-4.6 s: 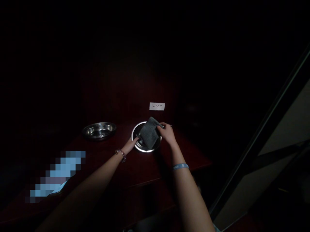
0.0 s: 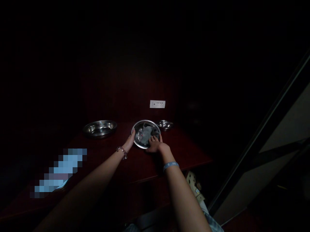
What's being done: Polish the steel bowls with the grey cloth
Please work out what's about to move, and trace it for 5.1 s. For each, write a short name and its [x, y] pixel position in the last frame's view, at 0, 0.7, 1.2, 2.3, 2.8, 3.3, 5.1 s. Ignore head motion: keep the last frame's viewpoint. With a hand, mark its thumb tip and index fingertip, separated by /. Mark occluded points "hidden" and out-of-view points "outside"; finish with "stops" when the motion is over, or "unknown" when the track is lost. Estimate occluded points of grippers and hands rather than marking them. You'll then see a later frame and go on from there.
medium steel bowl: [146, 134] [144, 131] [142, 124] [146, 136] [142, 139] hidden hidden
grey cloth: [148, 135] [142, 134] [147, 125] [164, 127] [145, 125] [139, 130] [141, 129]
left hand: [134, 128]/[140, 131] [133, 127]/[139, 128] [127, 125]/[133, 124] [134, 129]/[137, 128] [133, 130]/[136, 130] unknown
right hand: [142, 152]/[148, 138] [139, 143]/[137, 140] [145, 128]/[143, 128] [166, 126]/[162, 125] [148, 132]/[142, 126] [144, 132]/[139, 127] [134, 139]/[128, 131]

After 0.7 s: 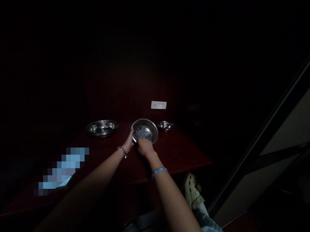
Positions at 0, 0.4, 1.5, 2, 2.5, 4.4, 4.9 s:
medium steel bowl: [144, 132] [142, 125] [147, 136] [143, 139] hidden hidden [144, 131]
grey cloth: [142, 135] [148, 125] [164, 128] [145, 126] [139, 131] [142, 130] [144, 131]
left hand: [134, 127]/[140, 128] [128, 126]/[134, 124] [135, 129]/[138, 128] [134, 130]/[137, 130] unknown
right hand: [139, 143]/[138, 140] [145, 129]/[143, 129] [166, 127]/[162, 126] [148, 133]/[142, 126] [144, 133]/[140, 128] [134, 140]/[129, 132] [135, 140]/[132, 131]

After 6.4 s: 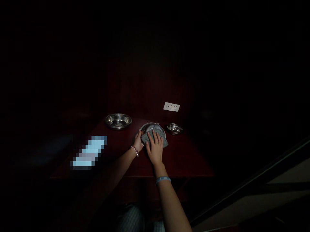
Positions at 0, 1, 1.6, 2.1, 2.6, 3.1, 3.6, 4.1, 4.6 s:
medium steel bowl: [153, 134] [151, 135] [150, 139] [149, 141] stops
grey cloth: [155, 137] [157, 138] [153, 138] [153, 140] [153, 139] [151, 140] [160, 140] [163, 145] [160, 144]
right hand: [147, 143]/[147, 133] [150, 143]/[151, 134] [147, 144]/[147, 135] [147, 143]/[146, 135] [147, 144]/[146, 136] [144, 145]/[143, 136] [163, 141]/[162, 134] [167, 140]/[162, 137] [163, 139]/[157, 139]

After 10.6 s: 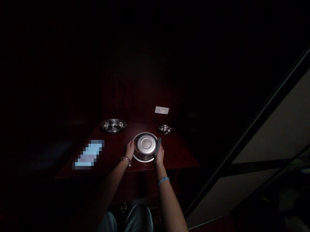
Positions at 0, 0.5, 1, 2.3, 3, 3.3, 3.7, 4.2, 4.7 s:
grey cloth: [158, 146] [158, 147] [158, 146] [152, 144] [152, 146] [153, 148] stops
right hand: [159, 142]/[154, 142] [159, 142]/[155, 143] [160, 142]/[155, 143] [146, 146]/[145, 140] [148, 150]/[146, 144] stops

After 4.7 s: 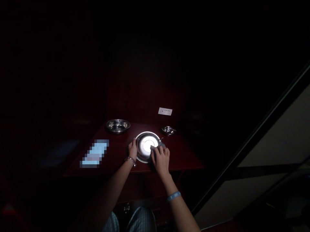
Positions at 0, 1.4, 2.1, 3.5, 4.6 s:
right hand: [153, 151]/[151, 145] [156, 151]/[155, 142] [162, 143]/[159, 140] [164, 143]/[157, 146] [164, 143]/[157, 145]

